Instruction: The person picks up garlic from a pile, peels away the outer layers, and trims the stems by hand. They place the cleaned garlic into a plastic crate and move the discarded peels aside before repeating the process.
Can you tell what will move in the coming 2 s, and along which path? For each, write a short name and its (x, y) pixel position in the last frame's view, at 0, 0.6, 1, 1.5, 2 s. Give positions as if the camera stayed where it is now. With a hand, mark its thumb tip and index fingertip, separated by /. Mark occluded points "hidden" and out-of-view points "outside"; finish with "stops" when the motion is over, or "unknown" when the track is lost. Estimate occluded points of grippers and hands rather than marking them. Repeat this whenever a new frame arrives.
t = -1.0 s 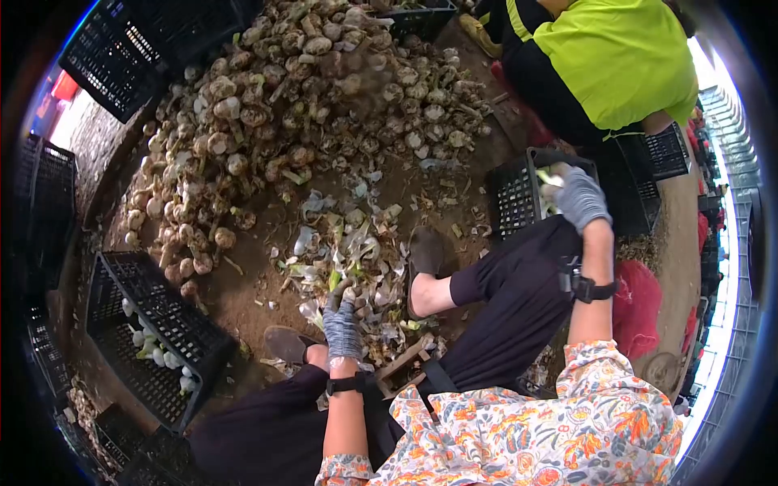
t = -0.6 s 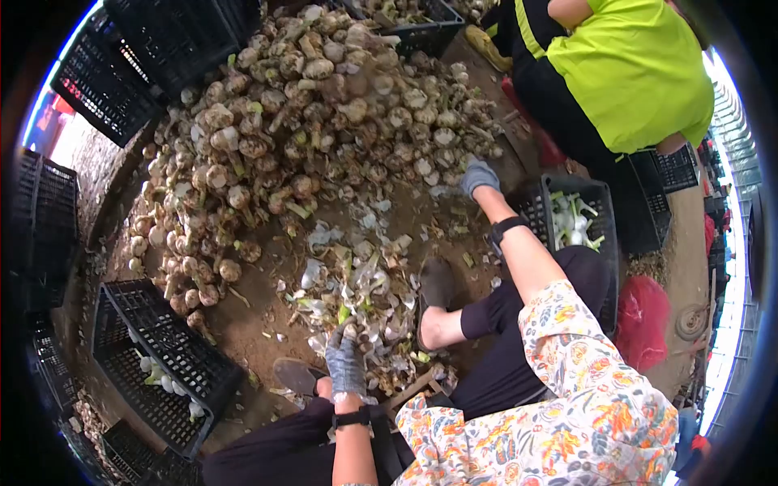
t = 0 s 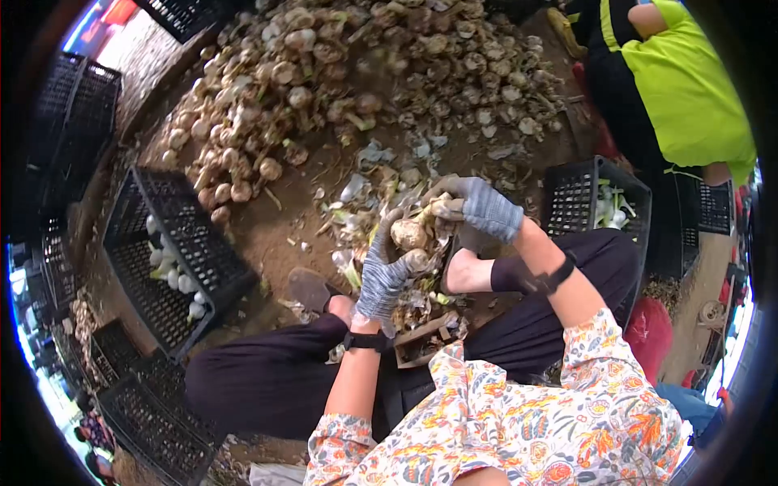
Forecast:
large garlic bulb with thick stem: (410, 233) (412, 254) (397, 268) (397, 272) (378, 248)
pale outer garlic peel: hidden hidden hidden (433, 245) (430, 266)
left hand: (423, 253)/(396, 213) (430, 278)/(399, 229) (374, 244)/(389, 251) (400, 273)/(396, 260) (358, 257)/(364, 237)
right hand: (436, 209)/(432, 205) (433, 242)/(428, 225) (423, 285)/(415, 263) (435, 251)/(420, 239) (444, 254)/(421, 254)

